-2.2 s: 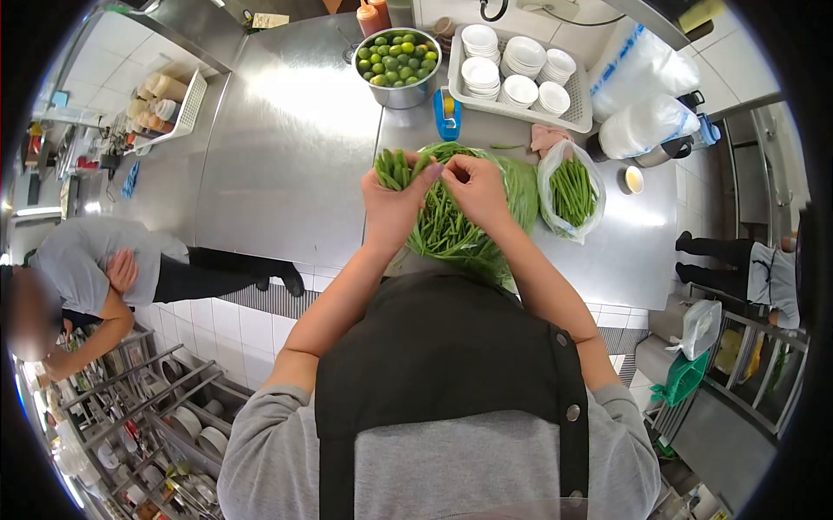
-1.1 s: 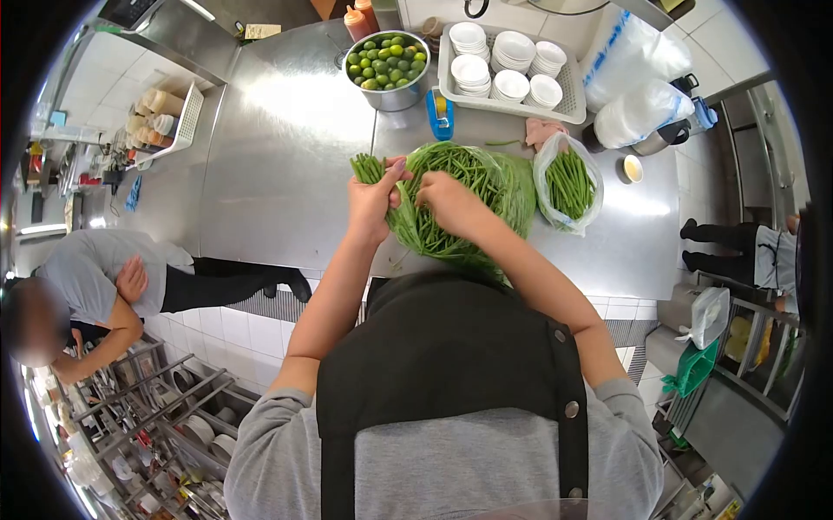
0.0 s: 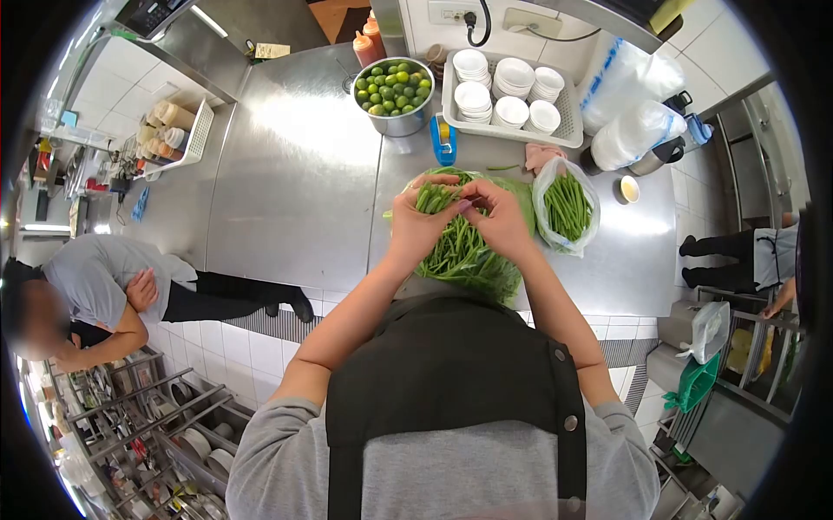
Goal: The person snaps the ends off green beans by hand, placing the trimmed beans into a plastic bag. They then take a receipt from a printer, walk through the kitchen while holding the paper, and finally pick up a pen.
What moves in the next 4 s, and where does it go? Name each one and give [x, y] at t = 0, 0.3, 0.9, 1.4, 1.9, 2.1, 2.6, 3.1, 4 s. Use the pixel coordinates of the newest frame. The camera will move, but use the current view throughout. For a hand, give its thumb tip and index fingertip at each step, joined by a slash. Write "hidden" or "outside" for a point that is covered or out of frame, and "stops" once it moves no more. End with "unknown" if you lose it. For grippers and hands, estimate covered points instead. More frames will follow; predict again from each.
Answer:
bunch of green beans: [432, 200] [400, 189] [408, 208] [355, 186] [355, 191] [384, 224] [411, 203] [422, 207] [368, 196]
left hand: [463, 197]/[459, 185] [437, 186]/[432, 182] [439, 204]/[432, 204] [394, 174]/[384, 173] [368, 173]/[374, 169] [394, 206]/[402, 206] [443, 216]/[434, 207] [443, 215]/[435, 208] [400, 180]/[393, 180]
right hand: [459, 205]/[459, 198] [467, 215]/[462, 208] [444, 200]/[444, 197] [431, 226]/[437, 218] [434, 216]/[449, 213] [420, 231]/[427, 225] [448, 195]/[450, 195] [461, 211]/[462, 212] [440, 233]/[436, 233]

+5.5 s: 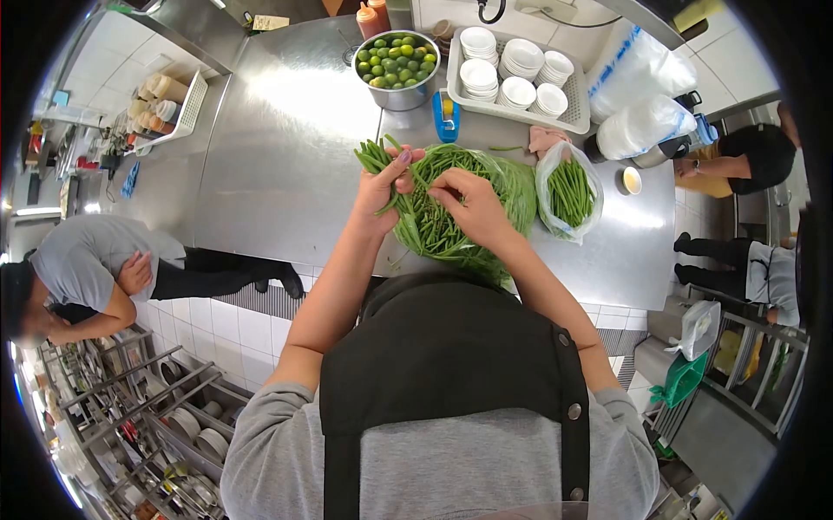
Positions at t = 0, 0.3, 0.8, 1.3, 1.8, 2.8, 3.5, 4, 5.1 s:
bunch of green beans: [379, 164] [364, 175] [377, 194] [411, 168] [417, 174] [364, 168] [376, 193] [404, 175] [372, 167]
left hand: [401, 152]/[400, 151] [377, 153]/[383, 153] [407, 190]/[405, 190] [446, 179]/[444, 173] [451, 185]/[446, 182] [382, 148]/[384, 148] [402, 203]/[391, 204] [439, 195]/[434, 182] [403, 156]/[399, 158]
right hand: [431, 196]/[436, 190] [434, 201]/[432, 193] [414, 186]/[418, 184] [456, 148]/[453, 152] [462, 155]/[459, 162] [438, 179]/[437, 185] [432, 198]/[426, 195] [443, 174]/[441, 171] [441, 195]/[444, 195]

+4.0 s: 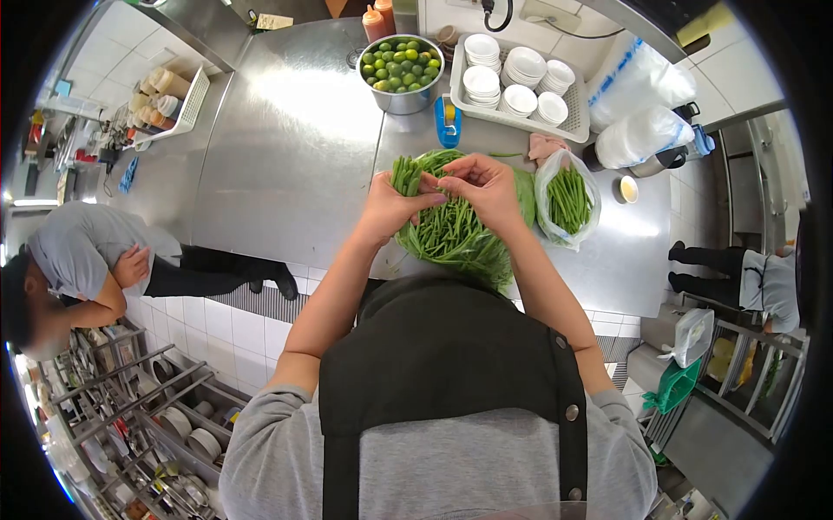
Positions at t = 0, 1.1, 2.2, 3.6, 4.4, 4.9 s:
bunch of green beans: [407, 178] [376, 169] [419, 184] [373, 181] [416, 169] [393, 174]
left hand: [441, 199]/[436, 186] [408, 160]/[403, 161] [445, 201]/[441, 193] [387, 162]/[393, 160] [444, 173]/[441, 169] [430, 177]/[428, 175]
right hand: [446, 178]/[444, 176] [444, 200]/[446, 200] [452, 174]/[452, 178] [440, 187]/[444, 178] [469, 161]/[463, 166] [491, 193]/[486, 185]

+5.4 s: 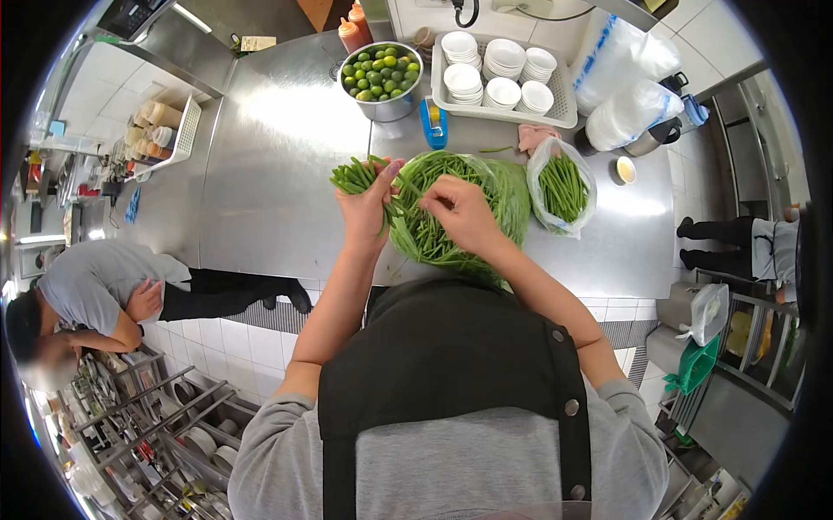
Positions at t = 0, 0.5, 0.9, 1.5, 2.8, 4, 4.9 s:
bunch of green beans: [361, 179] [375, 180] [397, 184] [372, 172] [395, 176] [396, 187] [352, 175]
left hand: [394, 167]/[387, 162] [407, 179]/[400, 182] [422, 190]/[416, 186] [405, 168]/[400, 164] [428, 181]/[424, 175] [426, 186]/[423, 182] [373, 156]/[374, 153]
right hand: [423, 206]/[431, 205] [437, 193]/[440, 187] [432, 178]/[437, 178] [421, 215]/[424, 212] [431, 160]/[431, 164] [445, 174]/[440, 178] [415, 185]/[414, 189]

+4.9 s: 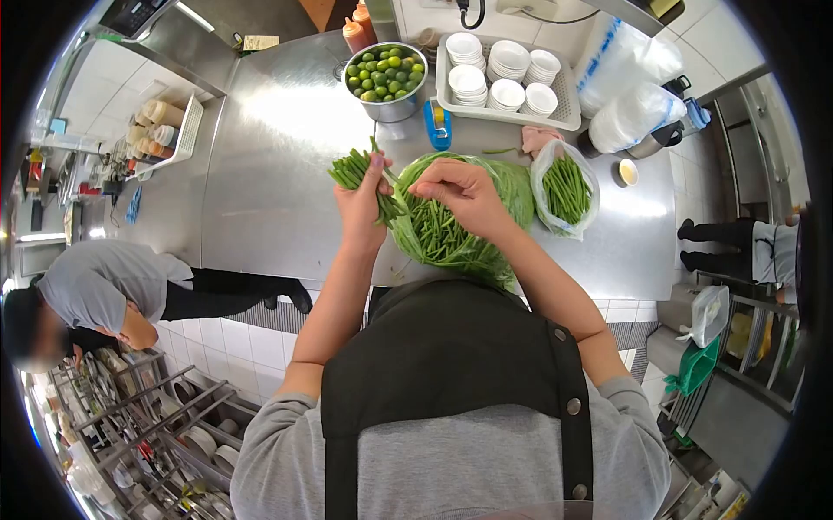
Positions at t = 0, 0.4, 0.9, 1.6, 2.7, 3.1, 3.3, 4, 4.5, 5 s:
bunch of green beans: [358, 175] [367, 193] [378, 188] [409, 180] [390, 173] [361, 175] [375, 188] [431, 185] [377, 169] [365, 181]
left hand: [379, 157]/[380, 154] [368, 166]/[376, 160] [408, 188]/[403, 185] [430, 190]/[422, 180] [404, 154]/[404, 143] [375, 154]/[371, 137] [377, 173]/[390, 152] [456, 196]/[449, 191] [413, 158]/[409, 154] [385, 157]/[381, 157]
right hand: [422, 187]/[421, 190] [428, 188]/[440, 191] [429, 181]/[424, 171] [444, 164]/[438, 154] [480, 148]/[475, 146] [505, 158]/[501, 154] [488, 197]/[477, 187] [471, 182]/[469, 179] [462, 214]/[470, 206] [437, 193]/[439, 197]

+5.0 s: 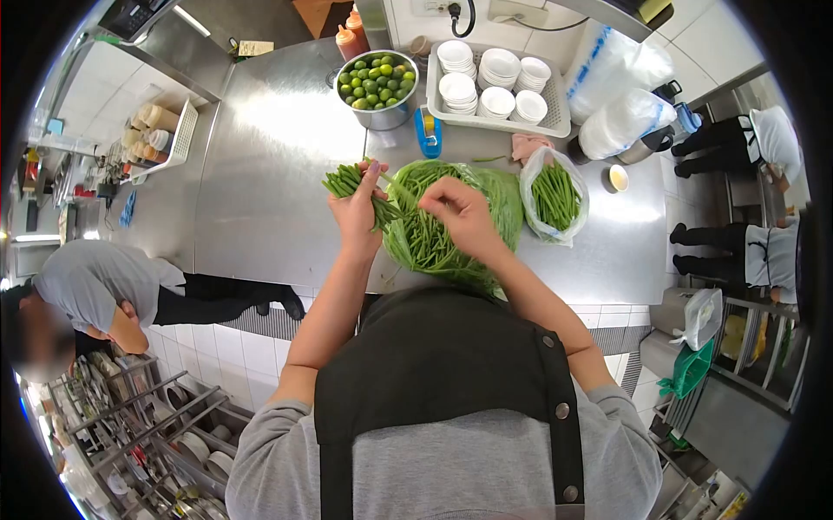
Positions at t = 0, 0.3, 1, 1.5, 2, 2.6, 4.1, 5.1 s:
bunch of green beans: [354, 188] [362, 202] [373, 210] [369, 209] [373, 194] [412, 198] [370, 206] [384, 194]
left hand: [374, 165]/[370, 165] [364, 176]/[366, 180] [397, 203]/[387, 201] [397, 211]/[385, 206] [406, 197]/[394, 193] [448, 210]/[434, 203] [370, 182]/[377, 176] [419, 193]/[416, 192]
right hand: [424, 201]/[427, 204] [448, 188]/[449, 191] [419, 191]/[411, 181] [415, 183]/[411, 179] [438, 186]/[437, 182] [454, 187]/[456, 181] [442, 195]/[459, 204] [473, 212]/[475, 209]

